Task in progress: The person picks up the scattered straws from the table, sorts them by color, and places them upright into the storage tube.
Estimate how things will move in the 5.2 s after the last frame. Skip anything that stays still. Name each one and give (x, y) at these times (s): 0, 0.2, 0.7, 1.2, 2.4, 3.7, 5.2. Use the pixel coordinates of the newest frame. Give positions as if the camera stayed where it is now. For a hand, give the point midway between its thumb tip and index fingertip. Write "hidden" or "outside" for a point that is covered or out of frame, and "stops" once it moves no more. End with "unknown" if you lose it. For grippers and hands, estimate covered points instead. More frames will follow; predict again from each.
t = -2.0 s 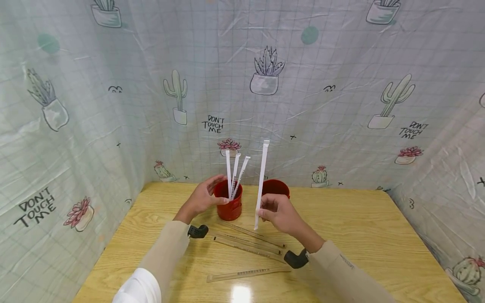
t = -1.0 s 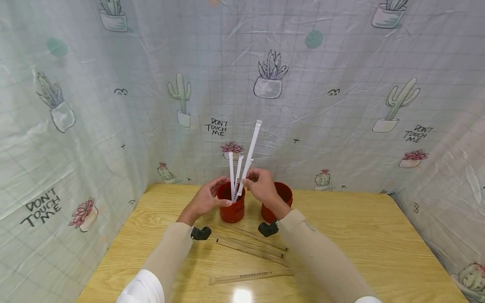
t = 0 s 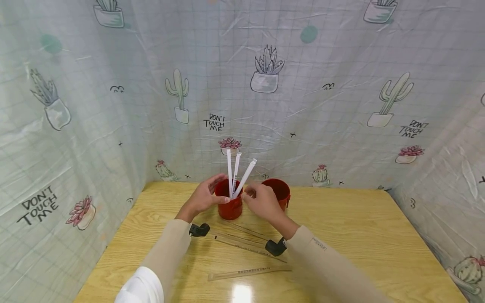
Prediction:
left hand: (226, 186) (225, 187) (228, 182) (233, 181) (265, 189) (272, 181) (270, 181)
right hand: (241, 195) (247, 204) (261, 217) (270, 223) (283, 238) (280, 237) (278, 241)

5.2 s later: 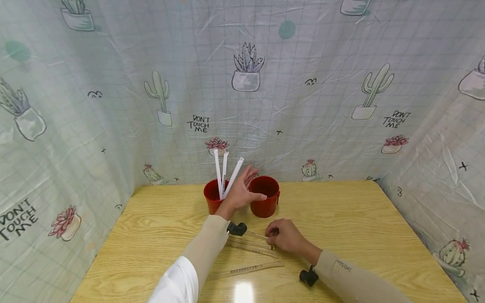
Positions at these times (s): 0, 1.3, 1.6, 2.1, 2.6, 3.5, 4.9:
brown paper-wrapped straw: (252, 235) (257, 240) (265, 238) (282, 235) (290, 195) (274, 155) (263, 174)
right hand: (265, 240) (286, 243) (291, 242) (299, 241) (291, 225) (270, 185) (264, 184)

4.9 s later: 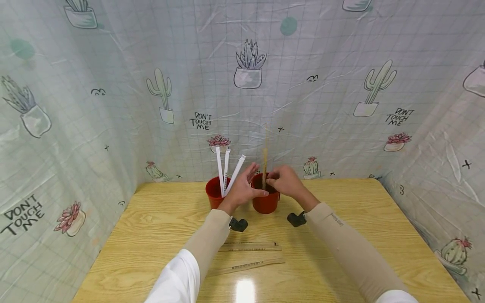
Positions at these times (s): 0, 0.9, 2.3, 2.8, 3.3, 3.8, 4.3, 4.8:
brown paper-wrapped straw: (246, 245) (246, 245) (244, 249) (256, 247) (270, 223) (274, 192) (279, 173) (281, 155)
right hand: (266, 181) (258, 237) (268, 245) (285, 242) (288, 235) (279, 217) (276, 199) (277, 178)

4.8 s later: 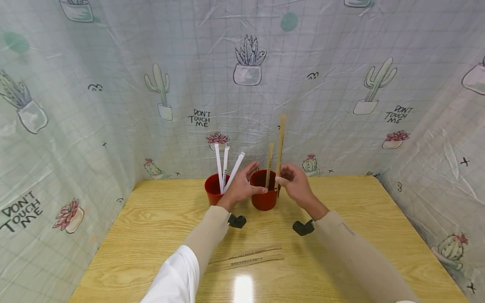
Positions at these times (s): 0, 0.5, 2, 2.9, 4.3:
brown paper-wrapped straw: (280, 153) (279, 149) (274, 167) stops
brown paper-wrapped straw: (246, 253) (246, 253) (246, 253) (246, 253) (258, 251)
right hand: (276, 176) (274, 172) (271, 205) (261, 248) (282, 251)

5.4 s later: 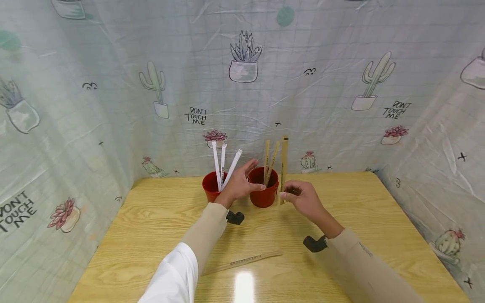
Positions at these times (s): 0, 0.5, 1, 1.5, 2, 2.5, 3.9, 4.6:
brown paper-wrapped straw: (284, 170) (285, 153) (284, 143) (282, 144) (275, 153) (274, 164) stops
brown paper-wrapped straw: (242, 261) (242, 261) (242, 261) (242, 261) (242, 261) (242, 261) (242, 261) (242, 273)
right hand: (280, 195) (275, 178) (274, 167) (273, 167) (271, 171) (273, 176) (261, 257) (266, 264)

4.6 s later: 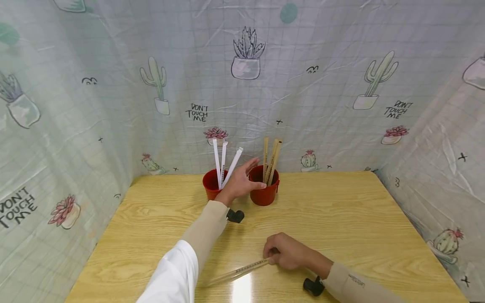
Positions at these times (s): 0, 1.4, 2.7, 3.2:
brown paper-wrapped straw: (242, 271) (270, 197) (288, 144) (285, 149)
right hand: (266, 262) (278, 221) (278, 169) (277, 171)

